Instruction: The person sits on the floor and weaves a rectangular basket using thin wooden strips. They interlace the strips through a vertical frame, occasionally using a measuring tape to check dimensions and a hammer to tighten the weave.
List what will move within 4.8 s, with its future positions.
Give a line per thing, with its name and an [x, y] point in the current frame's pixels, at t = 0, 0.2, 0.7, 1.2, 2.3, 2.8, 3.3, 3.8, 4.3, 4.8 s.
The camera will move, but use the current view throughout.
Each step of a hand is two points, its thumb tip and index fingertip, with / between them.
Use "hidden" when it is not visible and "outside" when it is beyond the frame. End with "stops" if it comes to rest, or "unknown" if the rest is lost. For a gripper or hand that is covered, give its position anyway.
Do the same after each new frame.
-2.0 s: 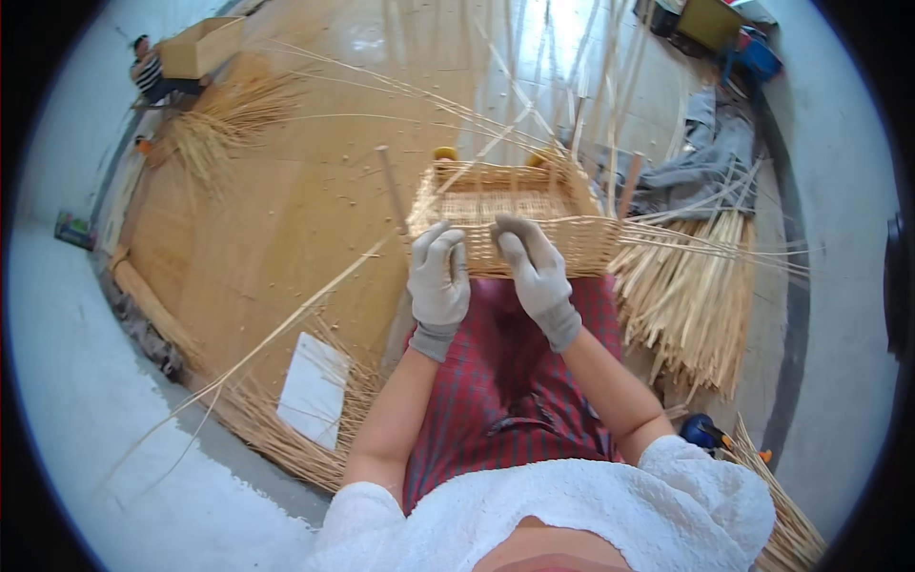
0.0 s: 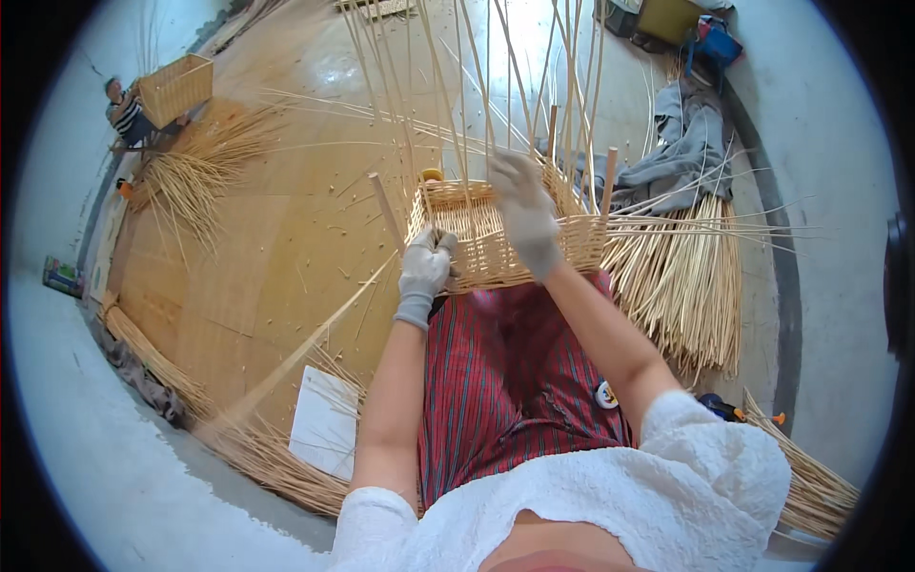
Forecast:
rectangular wicker basket: [503, 233] [507, 234] [505, 229] [487, 243] [494, 233] [507, 232] [505, 237] [501, 236] [497, 233] [494, 237]
long thin weaving strips: [315, 340] [315, 340] [315, 340] [315, 340] [315, 340] [296, 348] [430, 244] [479, 233] [539, 210] hidden
left hand: [456, 234]/[454, 240] [459, 232]/[458, 237] [451, 213]/[436, 218] [510, 224]/[501, 220] [498, 268]/[497, 257] [432, 248]/[391, 218] [422, 264]/[415, 241] [421, 246]/[404, 232] [473, 261]/[482, 227] [534, 245]/[545, 218]
right hand: [501, 189]/[509, 163] [507, 180]/[519, 140] [572, 218]/[567, 212] [567, 166]/[567, 149] [596, 214]/[617, 183] [354, 323]/[326, 300] [487, 237]/[478, 238] [526, 225]/[528, 206] [555, 197]/[576, 156] [621, 231]/[620, 195]

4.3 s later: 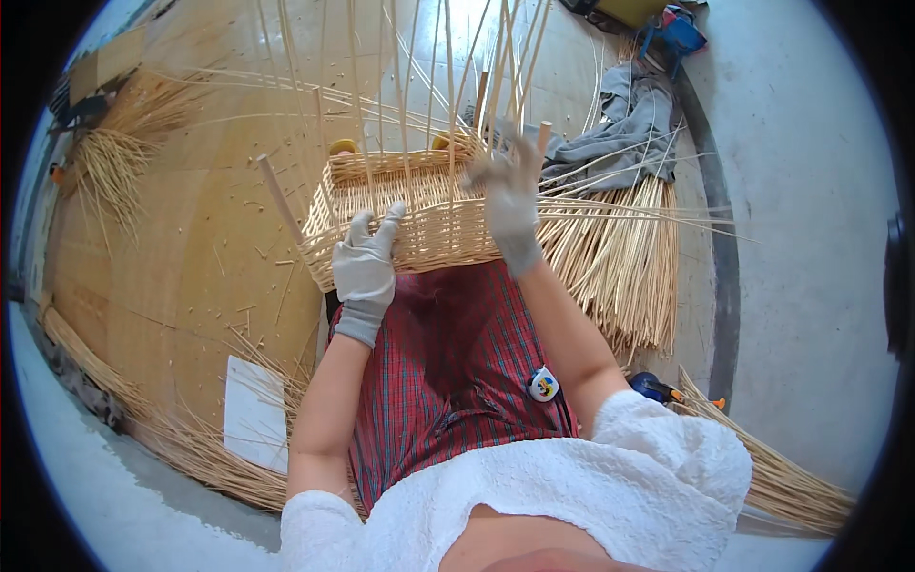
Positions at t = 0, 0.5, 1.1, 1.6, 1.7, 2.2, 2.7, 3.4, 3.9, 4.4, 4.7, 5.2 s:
left hand: [385, 245]/[394, 207] [453, 225]/[466, 194] [218, 326]/[168, 329] [258, 282]/[255, 269] [347, 309]/[348, 294] [410, 328]/[403, 320] [410, 330]/[403, 322] [411, 330]/[404, 325] [412, 329]/[405, 321] [401, 328]/[395, 329] [389, 325]/[387, 313] [527, 383]/[526, 374]
right hand: [478, 174]/[505, 129] [552, 212]/[553, 172] [479, 297]/[472, 290] [476, 298]/[471, 292] [474, 298]/[469, 293] [477, 299]/[471, 294] [476, 300]/[470, 294] [477, 299]/[471, 293] [477, 298]/[471, 292] [502, 278]/[490, 274] [550, 351]/[550, 352] [550, 364]/[557, 359]

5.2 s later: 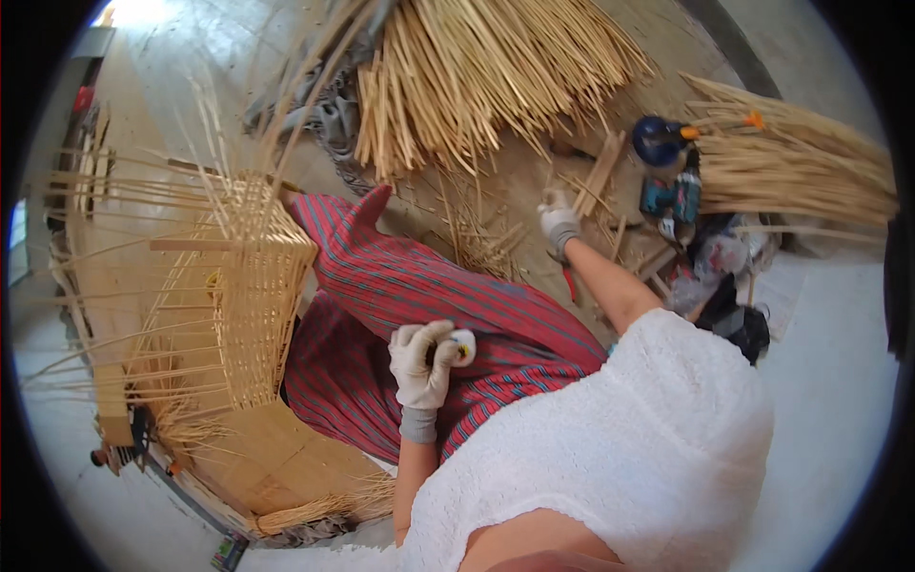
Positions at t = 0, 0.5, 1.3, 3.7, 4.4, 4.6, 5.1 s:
small white tape measure: [460, 347] [477, 339] [471, 310] [471, 310] [471, 310] [467, 312] [468, 320]
left hand: [452, 340]/[447, 328] [457, 327]/[458, 319] [293, 452]/[311, 437] [338, 413]/[345, 404] [397, 387]/[363, 372] [464, 368]/[435, 340] [458, 361]/[442, 346]
right hand: [540, 205]/[545, 191] [565, 162]/[571, 165] [379, 419]/[354, 404] [512, 207]/[515, 200] [510, 209]/[514, 203] [512, 218]/[517, 209] [471, 274]/[456, 248]

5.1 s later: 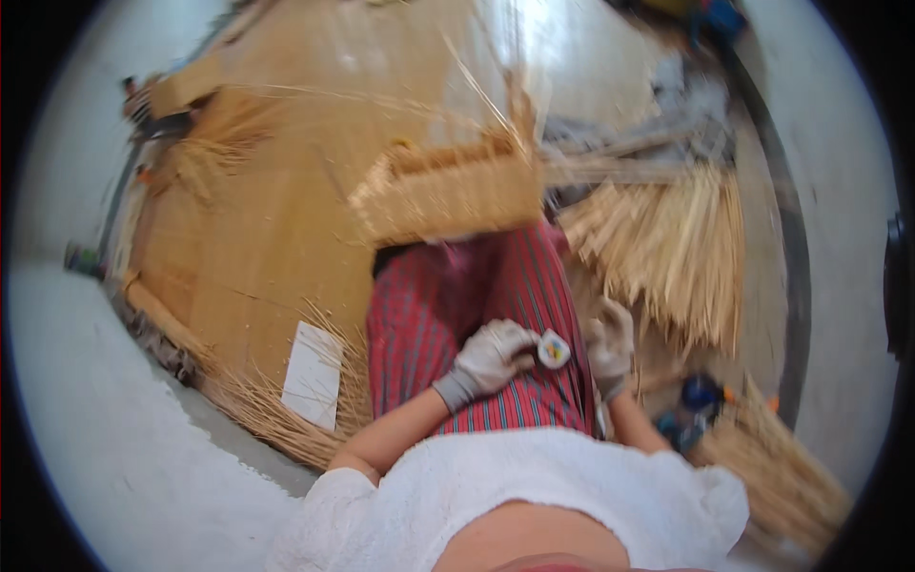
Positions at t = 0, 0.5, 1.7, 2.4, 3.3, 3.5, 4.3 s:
rectangular wicker basket: [450, 193] [450, 193] [450, 193] [450, 193] [520, 241] [516, 249] [488, 235]
small white tape measure: [552, 350] [526, 316] [574, 96] [584, 102] [557, 369] stops
left hand: [530, 361]/[536, 342] [513, 322]/[521, 312] [338, 142]/[339, 140] [326, 139]/[327, 129] [533, 345]/[533, 350] [561, 361]/[550, 381] [436, 283]/[434, 308]
right hand: [588, 330]/[599, 309] [534, 306]/[533, 302] [559, 106]/[559, 100] [571, 102]/[584, 102] [661, 124]/[660, 132] [660, 114]/[662, 121] [651, 122]/[650, 129]

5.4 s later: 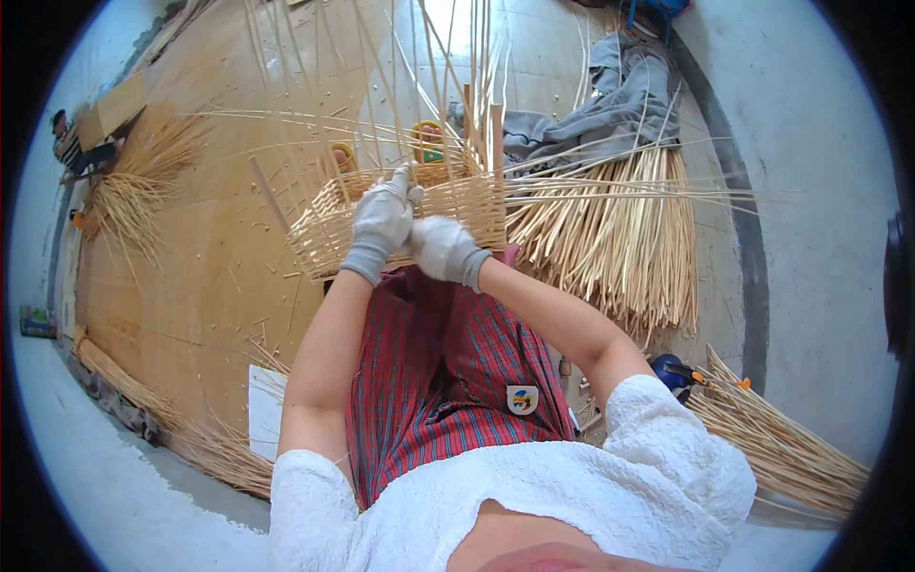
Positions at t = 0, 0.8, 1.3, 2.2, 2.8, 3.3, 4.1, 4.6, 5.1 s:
small white tape measure: [522, 400] [522, 400] [522, 400] [522, 400] [522, 400] [502, 345] [525, 109] [526, 110] [497, 112]
left hand: [413, 189]/[406, 166] [415, 181]/[400, 165] [455, 183]/[460, 177] [473, 209]/[461, 210] [448, 312]/[452, 284] [483, 334]/[487, 316] [244, 164]/[250, 169] [249, 166]/[259, 156] [245, 168]/[256, 163]
right hand: [409, 254]/[412, 249] [491, 180]/[488, 156] [523, 170]/[517, 164] [536, 168]/[534, 165] [493, 229]/[486, 186] [495, 355]/[487, 321] [510, 109]/[514, 107] [510, 115]/[478, 105] [487, 116]/[483, 107]

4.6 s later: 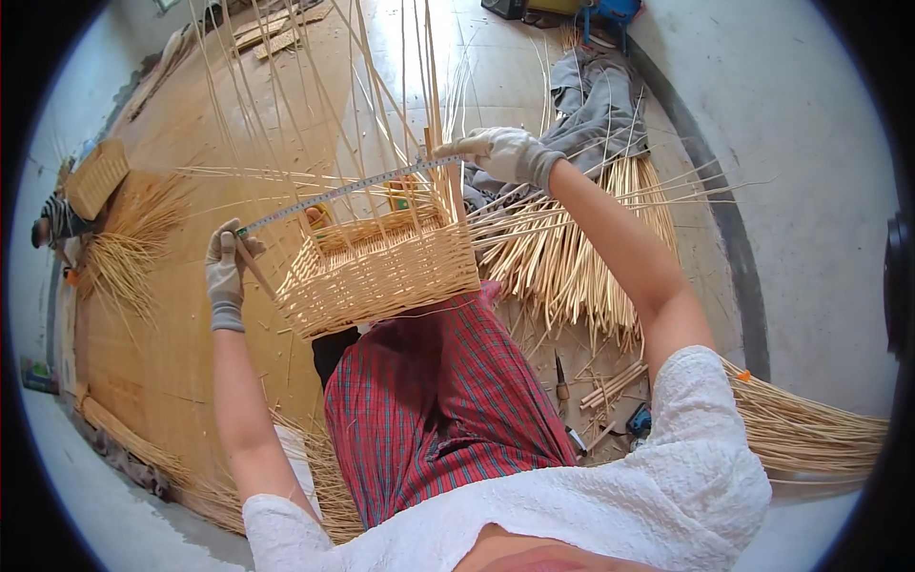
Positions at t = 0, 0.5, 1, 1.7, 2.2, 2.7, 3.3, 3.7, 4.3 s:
rectangular wicker basket: [379, 269] [373, 273] [380, 276] [368, 274] [368, 274] [362, 268] [345, 315] [365, 359] [396, 320]
small white tape measure: [479, 152] [451, 158] [460, 164] [501, 398] [501, 382] [504, 382] [551, 350] [614, 196] hidden
left hand: [228, 233]/[237, 223] [224, 235]/[234, 230] [227, 235]/[237, 229] [212, 247]/[163, 219] [314, 172]/[319, 127] [469, 234]/[435, 178] [435, 282]/[408, 252] [410, 363]/[341, 300] [421, 279]/[418, 261]
right hand: [466, 157]/[435, 152] [445, 161]/[441, 153] [447, 170]/[450, 160] [470, 370]/[470, 387] [492, 345]/[480, 363] [511, 337]/[493, 359] [570, 323]/[556, 322] [631, 167]/[619, 167] [640, 182]/[634, 189]

